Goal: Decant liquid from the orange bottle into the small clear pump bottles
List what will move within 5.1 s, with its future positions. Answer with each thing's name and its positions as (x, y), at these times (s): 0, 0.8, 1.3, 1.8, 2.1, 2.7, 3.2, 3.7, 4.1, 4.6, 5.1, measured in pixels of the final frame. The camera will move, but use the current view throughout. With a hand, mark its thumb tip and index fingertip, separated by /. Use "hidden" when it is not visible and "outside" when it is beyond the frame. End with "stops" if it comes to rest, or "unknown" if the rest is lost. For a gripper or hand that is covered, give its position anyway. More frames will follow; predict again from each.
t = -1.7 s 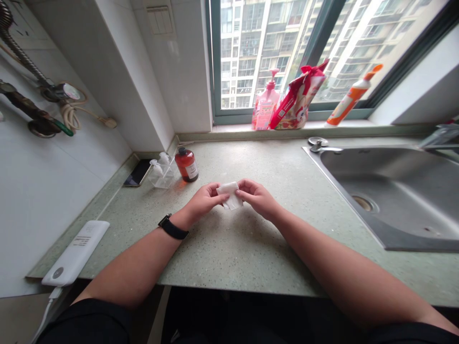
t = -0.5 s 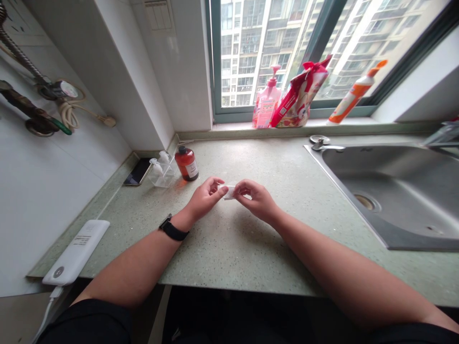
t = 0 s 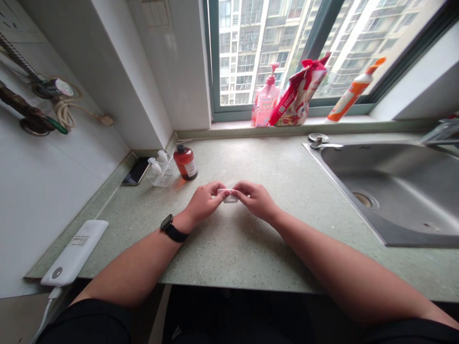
folded white tissue: (229, 195) (234, 215) stops
orange bottle: (186, 162) (186, 162) (186, 162) (186, 162) (185, 162) (202, 169) (228, 179) stops
black bottle cap: (180, 147) (180, 147) (180, 147) (180, 147) (180, 147) (200, 154) (229, 164) (232, 161) (228, 163) stops
left hand: (229, 193)/(226, 197) (232, 209)/(228, 208) (233, 227)/(230, 216) (183, 161)/(175, 160) (196, 165)/(169, 149) (211, 172)/(196, 157) (238, 182)/(225, 163) (237, 184)/(226, 165) stops
right hand: (231, 192)/(233, 197) (238, 209)/(242, 209) (241, 222)/(243, 217) (237, 197)/(243, 200) (238, 189)/(241, 195) (238, 184)/(239, 188) (227, 159)/(232, 160) (222, 167)/(232, 168) (230, 166)/(223, 165) (225, 170)/(219, 168) (228, 169)/(222, 166)

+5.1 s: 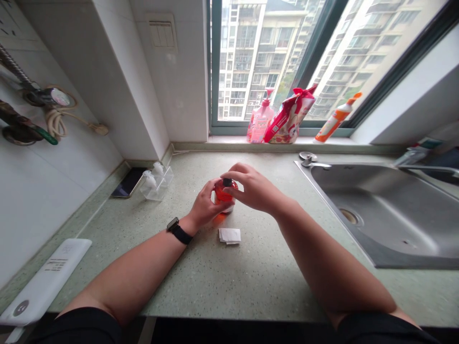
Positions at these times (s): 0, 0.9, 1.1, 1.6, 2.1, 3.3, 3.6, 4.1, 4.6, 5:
orange bottle: (224, 197) (225, 196) (224, 195) (226, 192) (247, 177) (251, 177) stops
black bottle cap: (227, 182) (284, 159) (282, 185) (270, 197) (266, 200) stops
small clear bottle: (152, 190) (152, 190) (152, 190) (152, 190) (152, 190) (150, 191) (154, 190) (222, 204) (227, 208) (228, 209)
white pump head with tube: (148, 178) (148, 178) (148, 178) (148, 178) (148, 178) (148, 178) (152, 178) (230, 195) (230, 192) (232, 191)
left hand: (234, 202)/(225, 183) (234, 203)/(224, 181) (233, 203)/(223, 181) (236, 196)/(222, 178) (259, 180)/(245, 165) (166, 190)/(144, 179) (168, 189)/(150, 176) (227, 215)/(219, 183) (229, 211)/(226, 191) (230, 211)/(226, 192)
right hand: (226, 187)/(220, 184) (277, 162)/(276, 160) (277, 187)/(281, 185) (267, 204)/(263, 197) (265, 206)/(261, 199) (277, 188)/(270, 191) (271, 190)/(266, 192) (228, 204)/(230, 194) (224, 196)/(230, 193) (225, 196)/(229, 193)

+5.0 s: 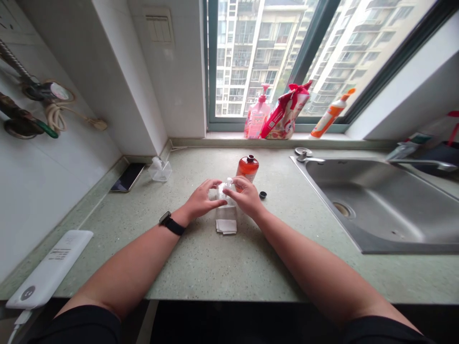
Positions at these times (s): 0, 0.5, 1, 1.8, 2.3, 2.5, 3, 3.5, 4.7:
white pump head with tube: (229, 184) (230, 185) (231, 185) (230, 186) (231, 184) (236, 180) (250, 179) (286, 172) (288, 196)
right hand: (222, 189)/(225, 187) (229, 192)/(230, 187) (228, 192)/(230, 185) (224, 194)/(225, 187) (224, 192)/(224, 187) (230, 187)/(228, 179) (244, 185)/(244, 176) (275, 178)/(277, 173) (286, 201)/(281, 194)

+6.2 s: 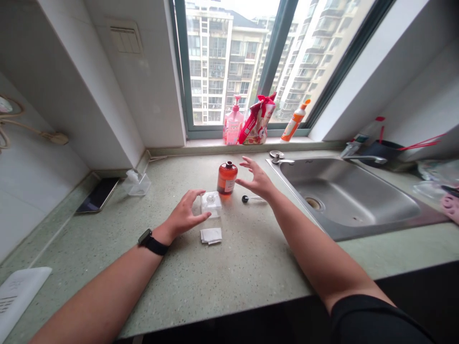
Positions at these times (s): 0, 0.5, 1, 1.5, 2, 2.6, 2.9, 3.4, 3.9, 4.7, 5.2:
small clear bottle: (211, 204) (212, 203) (211, 203) (206, 196) (200, 198) stops
left hand: (208, 214)/(207, 194) (207, 213)/(206, 193) (210, 214)/(204, 196) (208, 205)/(198, 189) stops
right hand: (235, 183)/(240, 160) (226, 189)/(226, 168) unknown

